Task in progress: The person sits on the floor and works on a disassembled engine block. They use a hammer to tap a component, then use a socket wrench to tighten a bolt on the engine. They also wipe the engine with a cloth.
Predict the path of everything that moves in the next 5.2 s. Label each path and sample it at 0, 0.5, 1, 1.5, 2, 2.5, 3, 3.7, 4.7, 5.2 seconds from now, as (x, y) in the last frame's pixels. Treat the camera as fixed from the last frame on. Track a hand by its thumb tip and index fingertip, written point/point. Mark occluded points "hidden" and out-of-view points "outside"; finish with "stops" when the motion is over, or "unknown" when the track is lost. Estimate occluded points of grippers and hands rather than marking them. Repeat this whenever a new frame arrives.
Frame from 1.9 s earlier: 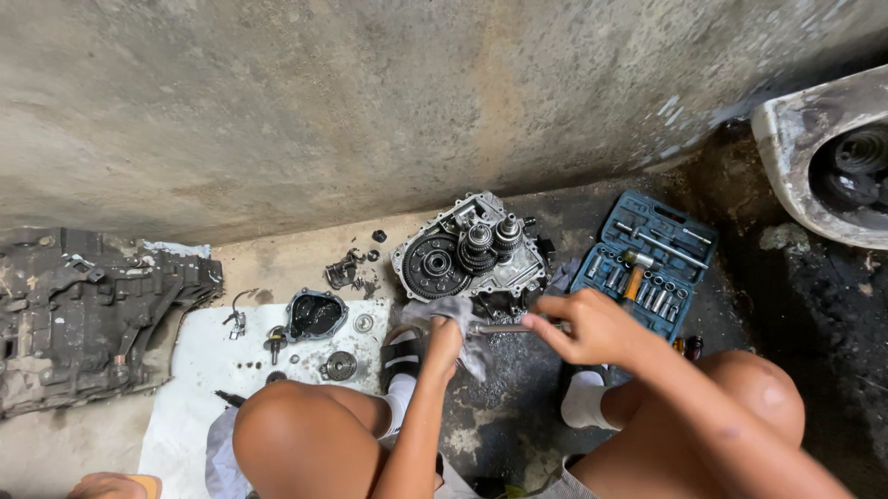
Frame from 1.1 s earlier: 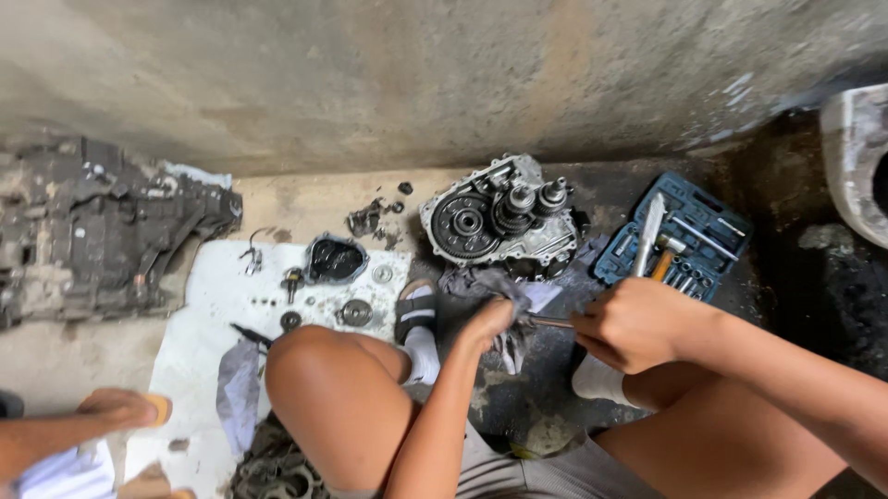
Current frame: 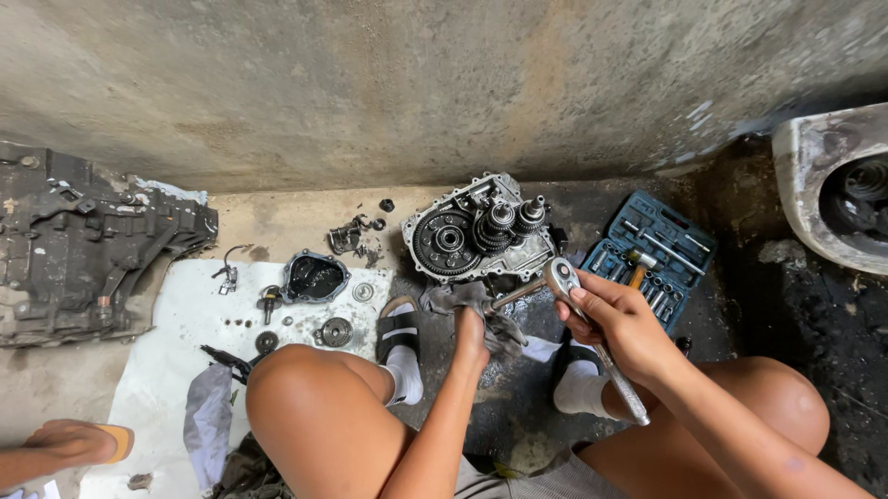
chrome ratchet wrench with extension: (583, 310) (599, 307) (623, 310) (604, 341) (593, 300) (599, 302) (594, 333) (594, 327) (600, 293) (624, 301)
greasy grey rag: (483, 316) (454, 300) (492, 331) (455, 294) (494, 321) (508, 331) (506, 353) (505, 329) (516, 344) (508, 338)
left hand: (474, 285)/(488, 301) (457, 295)/(441, 286) (502, 317)/(507, 319) (469, 289)/(483, 301) (487, 304)/(495, 295) (501, 302)/(508, 307) (518, 313)/(524, 321) (490, 291)/(506, 317) (510, 304)/(516, 315) (505, 302)/(513, 319)
right hand: (575, 293)/(553, 295) (585, 270)/(575, 304) (573, 347)/(582, 336) (570, 259)/(579, 294) (561, 305)/(570, 298) (559, 320)/(562, 305) (577, 307)/(539, 300) (558, 306)/(550, 301) (560, 291)/(589, 297) (570, 344)/(590, 334)

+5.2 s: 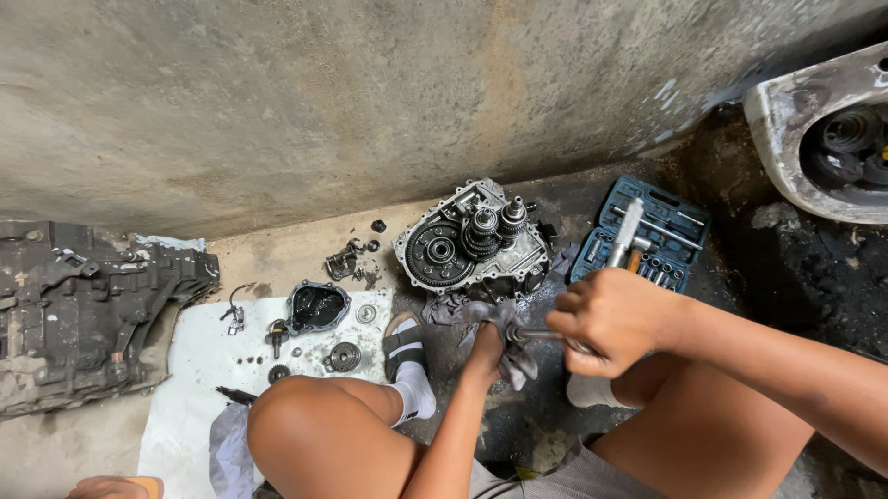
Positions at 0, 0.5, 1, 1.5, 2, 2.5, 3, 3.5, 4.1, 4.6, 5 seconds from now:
chrome ratchet wrench with extension: (605, 288) (597, 296) (578, 284) (552, 293) (488, 304) (463, 287) (468, 281) (480, 281) (476, 255) (473, 252) (471, 295)
greasy grey rag: (508, 340) (499, 336) (471, 359) (500, 414) stops
left hand: (503, 305)/(513, 320) (512, 318)/(520, 327) (502, 402)/(499, 394) (431, 256)/(414, 245) (430, 251)/(412, 252) (426, 260)/(411, 262) (429, 261)/(414, 264) (430, 261)/(415, 265) (428, 264)/(413, 266) (457, 276)/(453, 258) (457, 277)/(458, 279)
right hand: (558, 338)/(577, 325) (558, 349)/(555, 333) (540, 282)/(574, 297) (506, 278)/(527, 297) (454, 245)/(465, 269) (440, 229)/(427, 249) (453, 239)/(435, 254) (458, 230)/(461, 255) (444, 252)/(467, 271) (436, 257)/(463, 254) (433, 267)/(455, 272)

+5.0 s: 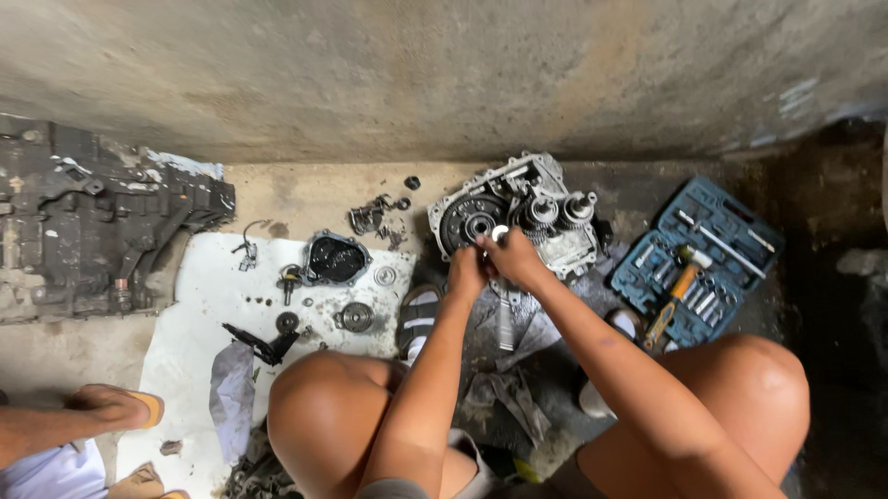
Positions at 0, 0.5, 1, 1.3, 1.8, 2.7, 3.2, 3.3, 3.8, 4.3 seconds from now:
chrome ratchet wrench with extension: (504, 274) (500, 242) (496, 242) (494, 281) (487, 276) (499, 273) (489, 238) (490, 237) (486, 234) (478, 230)
left hand: (492, 251)/(492, 253) (487, 248)/(492, 239) (493, 242)/(491, 240) (483, 247)/(485, 246) (481, 245)/(482, 243) (481, 245)/(480, 244) (476, 242)/(471, 246) stops
right hand: (471, 238)/(492, 247) (479, 250)/(492, 227) (500, 249)/(497, 210) (477, 254)/(493, 230) (475, 245)/(494, 233) (478, 246)/(493, 248) (480, 245)/(490, 239) (475, 248)/(487, 232) (474, 252)/(483, 230) (483, 247)/(481, 216)

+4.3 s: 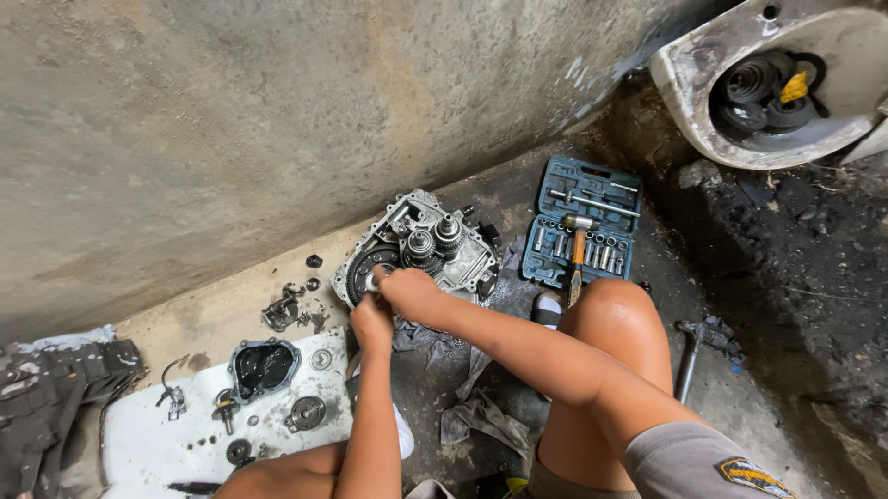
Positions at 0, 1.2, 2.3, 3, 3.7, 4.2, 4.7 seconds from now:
chrome ratchet wrench with extension: (384, 281) (413, 318) (423, 318) (401, 280) (421, 256) (402, 275) (398, 282)
left hand: (385, 292)/(383, 293) (395, 295)/(394, 293) (402, 292)/(397, 291) (397, 288)/(395, 289) stops
right hand: (393, 295)/(379, 269) (396, 302)/(394, 272) (402, 302)/(403, 287) (405, 292)/(389, 261) (418, 287)/(380, 263) (411, 287)/(380, 266) (413, 293)/(382, 265)

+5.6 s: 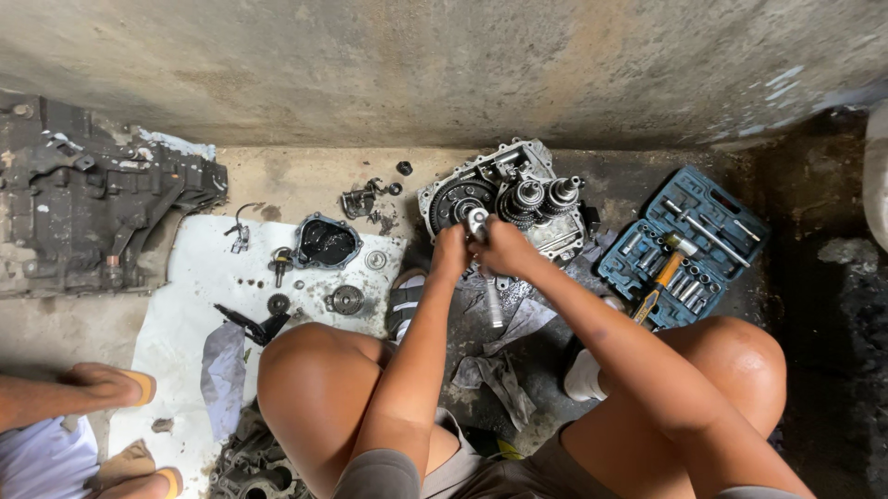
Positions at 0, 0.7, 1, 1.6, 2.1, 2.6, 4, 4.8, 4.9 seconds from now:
chrome ratchet wrench with extension: (487, 265) (482, 257) (492, 233) (482, 247) (481, 245) (498, 222) (497, 239) (515, 229) (507, 238)
left hand: (477, 231)/(477, 224) (470, 224)/(469, 227) (476, 218)/(467, 222) (473, 221)/(469, 222) (470, 219)/(469, 218) (473, 212)/(468, 214) (474, 219)/(469, 221) (485, 225)/(481, 223) (483, 224)/(480, 224)
right hand: (477, 245)/(483, 218) (468, 257)/(471, 237) (498, 267)/(504, 240) (488, 279)/(495, 266) (489, 280)/(497, 271) (520, 254)/(521, 239) (516, 269)/(517, 258) (522, 260)/(538, 248) (511, 268)/(524, 265)

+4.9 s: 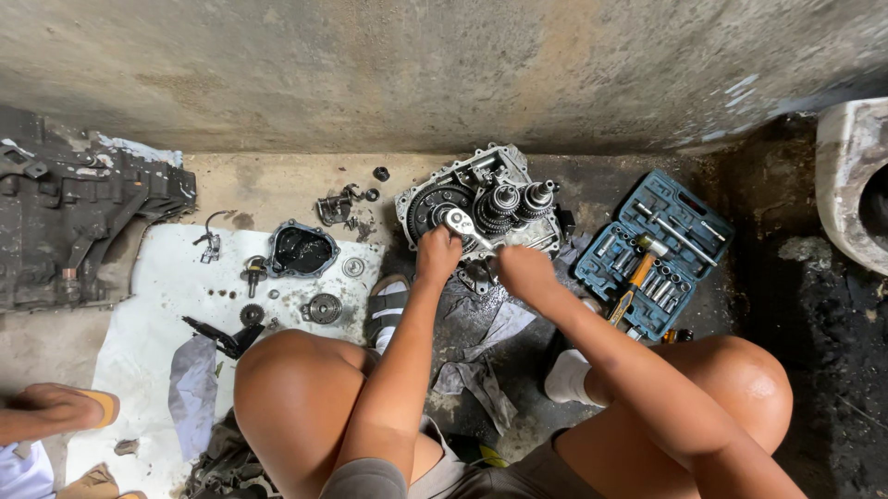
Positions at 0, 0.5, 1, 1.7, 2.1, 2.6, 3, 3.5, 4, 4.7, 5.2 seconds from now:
chrome ratchet wrench with extension: (484, 243) (484, 225) (481, 225) (459, 265) (482, 228) (461, 255) (472, 250) (472, 257) (477, 262) (475, 258) (467, 255)
right hand: (489, 272)/(502, 268) (512, 257)/(505, 234) (506, 257)/(498, 229) (453, 297)/(457, 288) (515, 249)/(506, 231) (465, 289)/(470, 287) (477, 271)/(482, 266) (455, 217)/(444, 228) (447, 224)/(444, 232) (450, 227)/(449, 232) (457, 281)/(457, 281)

